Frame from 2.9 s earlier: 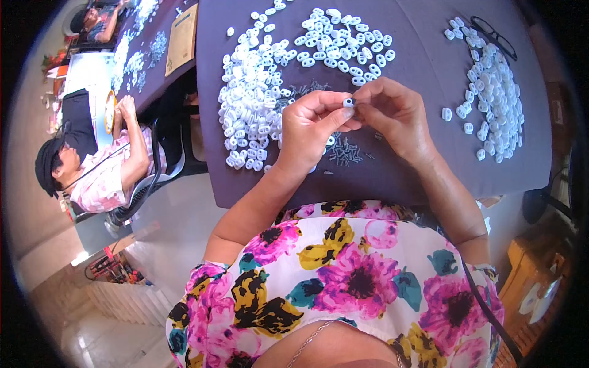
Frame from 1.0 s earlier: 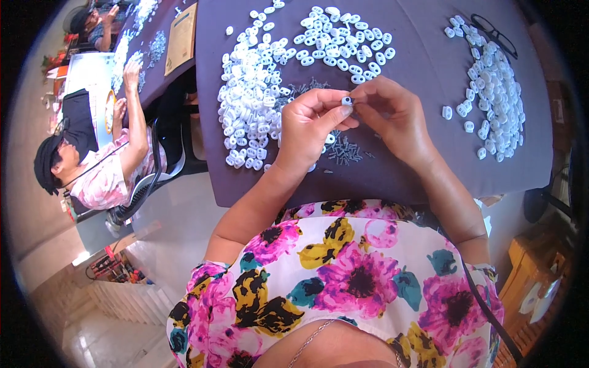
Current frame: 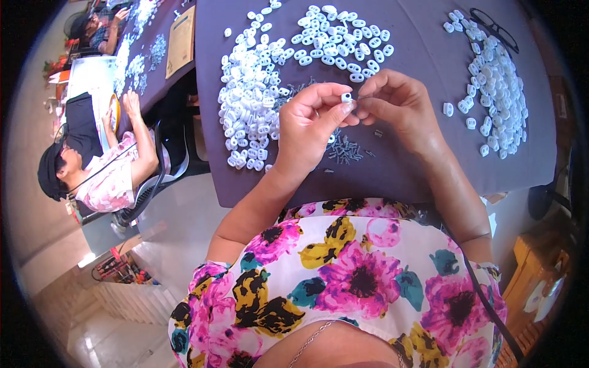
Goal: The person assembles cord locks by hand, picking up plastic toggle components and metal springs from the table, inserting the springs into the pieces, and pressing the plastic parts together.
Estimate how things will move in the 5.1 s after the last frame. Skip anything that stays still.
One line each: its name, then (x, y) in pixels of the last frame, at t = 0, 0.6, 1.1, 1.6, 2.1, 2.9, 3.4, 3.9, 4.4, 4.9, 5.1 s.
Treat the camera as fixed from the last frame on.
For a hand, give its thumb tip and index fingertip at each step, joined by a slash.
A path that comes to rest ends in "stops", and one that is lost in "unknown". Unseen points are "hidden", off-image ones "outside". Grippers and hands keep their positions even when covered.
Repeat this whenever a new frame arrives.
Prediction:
grey plunger with metal spring: (356, 101) (355, 102) (354, 102) (355, 103) (354, 103) (357, 110) (368, 84) (364, 94) (357, 101) (359, 97) (358, 96)
left hand: (346, 105)/(348, 93) (346, 106)/(349, 94) (345, 105)/(347, 93) (345, 107)/(347, 95) (346, 106)/(350, 95) (348, 109)/(355, 85) (327, 107)/(327, 97) (340, 103)/(342, 91) (343, 106)/(343, 90) (340, 98)/(339, 89) (342, 94)/(340, 86)
right hand: (366, 102)/(362, 95) (359, 105)/(355, 100) (362, 102)/(358, 99) (360, 102)/(358, 100) (358, 104)/(357, 103) (363, 107)/(352, 103) (376, 84)/(370, 83) (372, 91)/(367, 88) (365, 100)/(360, 92) (365, 94)/(360, 89) (366, 92)/(361, 88)

